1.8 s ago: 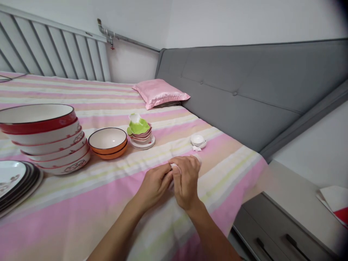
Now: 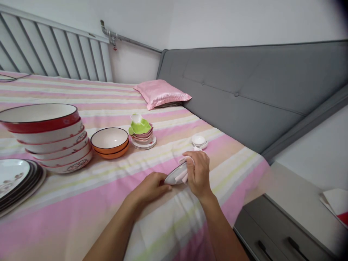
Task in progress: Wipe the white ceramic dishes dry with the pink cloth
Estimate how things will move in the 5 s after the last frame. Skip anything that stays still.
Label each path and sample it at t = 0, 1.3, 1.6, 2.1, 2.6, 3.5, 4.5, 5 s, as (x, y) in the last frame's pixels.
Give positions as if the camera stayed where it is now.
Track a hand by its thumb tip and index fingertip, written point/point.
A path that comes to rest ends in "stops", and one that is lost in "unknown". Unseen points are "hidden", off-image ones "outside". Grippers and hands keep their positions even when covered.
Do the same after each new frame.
white floral plate with dark rim: (178, 173) (174, 173) (184, 170) (189, 168) (178, 172) (185, 169) (175, 173) (169, 172)
pink cloth: (184, 170) (181, 170) (193, 169) (200, 170) (184, 175) (195, 168) (180, 170) (178, 151)
left hand: (172, 188)/(171, 190) (178, 181)/(172, 185) (172, 185)/(173, 185) (176, 178)/(177, 183) (175, 171)/(169, 180) (173, 183)/(174, 184) (174, 174)/(169, 181) (168, 169)/(157, 176)
right hand: (190, 159)/(183, 156) (182, 162)/(176, 160) (202, 154)/(195, 152) (213, 153)/(203, 152) (192, 159)/(183, 157) (206, 153)/(197, 151) (183, 161)/(176, 154) (172, 167)/(169, 150)

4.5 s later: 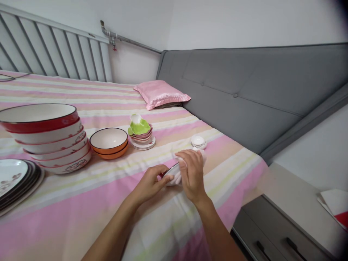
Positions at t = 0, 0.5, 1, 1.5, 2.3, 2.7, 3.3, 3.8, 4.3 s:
white floral plate with dark rim: (174, 173) (169, 172) (175, 167) (169, 172) (173, 168) (174, 167) (172, 166) (174, 166) (170, 172)
pink cloth: (179, 170) (177, 152) (187, 166) (177, 152) (182, 167) (182, 172) (180, 189) (193, 158) (171, 156)
left hand: (173, 175)/(168, 181) (167, 170)/(156, 176) (169, 172)/(161, 179) (168, 172)/(160, 178) (170, 174)/(163, 180) (169, 173)/(160, 179) (167, 170)/(161, 176) (169, 173)/(161, 178) (169, 173)/(162, 178)
right hand: (182, 161)/(175, 155) (171, 167)/(168, 151) (193, 157)/(192, 149) (175, 167)/(167, 154) (188, 156)/(188, 145) (188, 160)/(188, 153) (184, 172)/(182, 171) (197, 159)/(197, 145) (180, 169)/(168, 154)

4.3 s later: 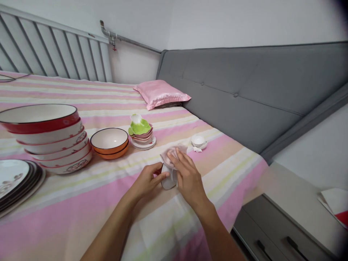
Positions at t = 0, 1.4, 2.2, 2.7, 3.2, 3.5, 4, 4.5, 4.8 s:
white floral plate with dark rim: (171, 172) (174, 170) (174, 170) (175, 170) (176, 168) stops
pink cloth: (172, 156) (178, 155) (172, 162) (178, 156) (188, 169) (189, 181) (189, 188) (190, 192) (193, 155)
right hand: (181, 168)/(169, 153) (187, 169)/(174, 151) (188, 175)/(170, 159) (189, 168)/(174, 151) (192, 165)/(188, 147) (190, 169)/(186, 154) (189, 174)/(185, 174) (190, 176)/(185, 174) (198, 163)/(192, 147)

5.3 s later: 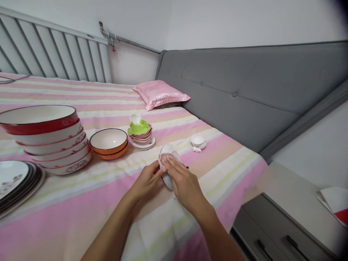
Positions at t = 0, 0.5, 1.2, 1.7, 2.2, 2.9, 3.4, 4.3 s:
white floral plate with dark rim: (170, 166) (166, 167) (164, 167) (171, 161) (177, 176) (172, 180) (174, 179) (172, 171)
pink cloth: (166, 160) (167, 174) (194, 174) (189, 183) (202, 165) (171, 164) (165, 185) (200, 165)
left hand: (166, 168)/(166, 171) (157, 158)/(158, 169) (164, 164)/(158, 159) (168, 168)/(168, 161) (171, 189)/(177, 195) (153, 168)/(153, 179) (155, 167)/(154, 178) (162, 175)/(163, 171)
right hand: (174, 173)/(163, 160) (179, 183)/(159, 178) (197, 167)/(186, 153) (191, 170)/(177, 160) (208, 163)/(201, 147) (170, 175)/(167, 164) (179, 191)/(162, 190) (203, 178)/(196, 164)

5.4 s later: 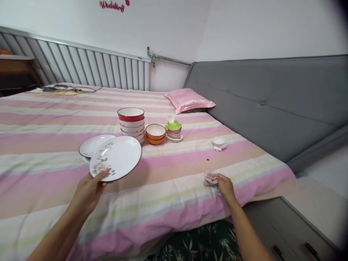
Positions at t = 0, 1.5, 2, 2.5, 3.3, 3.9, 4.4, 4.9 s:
white floral plate with dark rim: (116, 158) hidden hidden (109, 146) stops
pink cloth: (212, 181) (211, 179) (211, 178) (210, 178) (204, 167) (179, 144) stops
green and white leaf-shaped dish: (173, 123) (173, 123) (173, 123) (173, 123) (173, 123) (173, 123) (171, 122) (178, 117)
right hand: (217, 179)/(211, 178) (218, 179)/(211, 177) (218, 177)/(211, 176) (216, 176)/(210, 175) (206, 159)/(202, 160) (175, 122)/(179, 122) (170, 123)/(171, 122) (179, 115)/(179, 116)

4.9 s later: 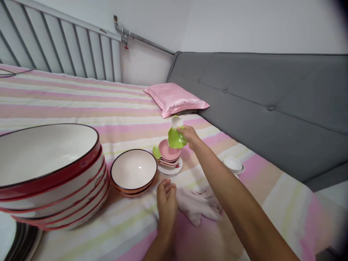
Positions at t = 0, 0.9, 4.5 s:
green and white leaf-shaped dish: (177, 133) (212, 159) (212, 159)
stack of small pink dishes: (169, 153) (169, 152) (267, 183)
left hand: (174, 183)/(170, 182) (175, 184)/(171, 181) (176, 183)/(165, 173)
right hand: (177, 128)/(176, 130) (178, 146)/(179, 153) (178, 161)/(180, 162)

